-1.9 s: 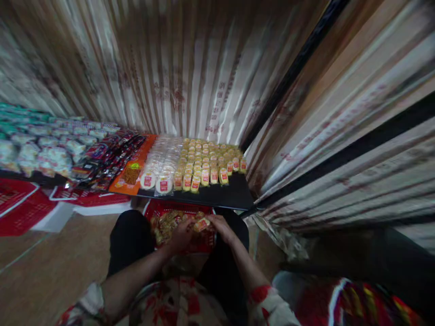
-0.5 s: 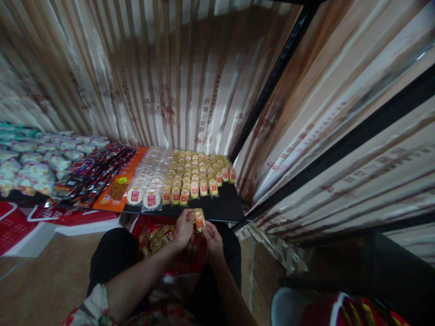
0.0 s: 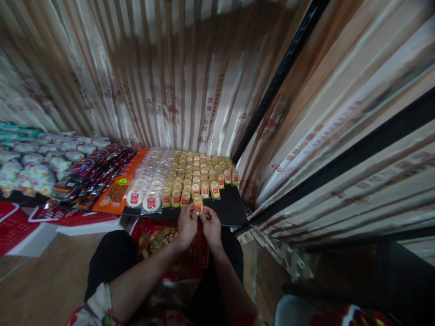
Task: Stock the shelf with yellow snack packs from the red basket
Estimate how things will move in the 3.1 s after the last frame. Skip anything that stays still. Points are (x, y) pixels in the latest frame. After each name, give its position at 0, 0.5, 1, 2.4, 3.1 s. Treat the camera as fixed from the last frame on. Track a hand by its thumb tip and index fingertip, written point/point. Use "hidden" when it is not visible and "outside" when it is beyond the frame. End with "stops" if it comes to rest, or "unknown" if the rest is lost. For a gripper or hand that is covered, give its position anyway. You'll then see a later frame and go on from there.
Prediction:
yellow snack pack with red label: (198, 205) (197, 201) (196, 198) stops
left hand: (193, 212)/(196, 206) (194, 213)/(195, 202) (194, 221)/(197, 205) (194, 218)/(196, 204) (192, 224)/(196, 211)
right hand: (201, 212)/(201, 209) (200, 207)/(200, 204) (199, 206)/(199, 201) (197, 202)/(198, 195) (199, 209)/(199, 203)

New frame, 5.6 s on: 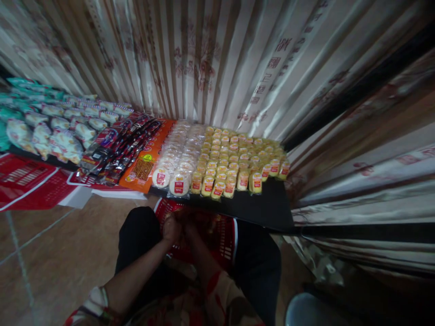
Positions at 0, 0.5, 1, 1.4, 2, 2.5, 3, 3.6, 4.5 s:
yellow snack pack with red label: hidden hidden (205, 227) (216, 232) (230, 235) (232, 233) (240, 229) (245, 230) (249, 204)

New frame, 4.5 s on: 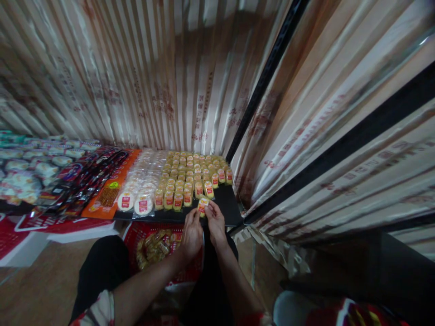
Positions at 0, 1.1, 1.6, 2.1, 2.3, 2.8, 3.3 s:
yellow snack pack with red label: (203, 207) (199, 196) stops
left hand: (197, 225)/(201, 211) (200, 215)/(198, 202) (200, 217)/(198, 203) (199, 217)/(198, 203) (200, 218)/(200, 205) (197, 227)/(198, 214) (183, 245)/(188, 231)
right hand: (205, 207)/(208, 202) (201, 200)/(202, 192) (201, 200)/(201, 193) (201, 200)/(201, 195) (202, 202)/(202, 196) (200, 212)/(200, 204) (185, 232)/(182, 225)

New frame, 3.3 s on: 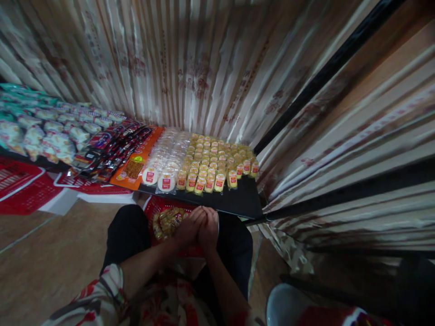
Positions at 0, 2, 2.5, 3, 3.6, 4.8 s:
yellow snack pack with red label: hidden hidden (179, 223) (186, 226) (204, 224) (222, 218)

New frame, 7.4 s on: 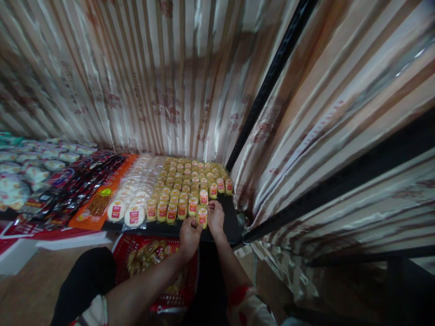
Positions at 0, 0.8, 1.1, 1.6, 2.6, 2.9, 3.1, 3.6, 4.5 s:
yellow snack pack with red label: (202, 216) (206, 214) (206, 213) (210, 209) (209, 204) (207, 205) (206, 204) (205, 205) (204, 207)
left hand: (200, 225)/(198, 224) (206, 221)/(204, 222) (206, 220)/(205, 219) (207, 219)/(206, 217) (196, 224)/(201, 216) (196, 224)/(200, 216) (195, 222)/(200, 215) (194, 225)/(200, 218) (193, 226)/(200, 220)

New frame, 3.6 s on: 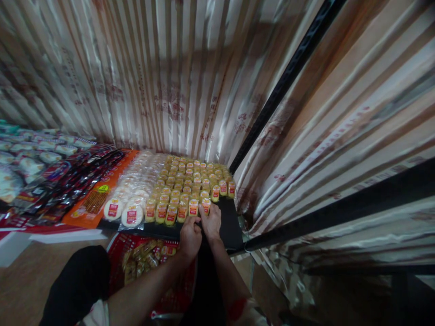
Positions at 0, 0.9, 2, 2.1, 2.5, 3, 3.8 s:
left hand: (194, 229)/(201, 221) (193, 229)/(201, 223) (199, 223)/(206, 210) (199, 223)/(206, 210) (200, 223)/(206, 210) (199, 223)/(205, 209) (203, 231)/(207, 220)
right hand: (201, 206)/(205, 205) (210, 207)/(209, 202) (212, 198)/(205, 193) (212, 197)/(205, 192) (210, 196)/(206, 191) (210, 197)/(208, 191) (217, 212)/(215, 203)

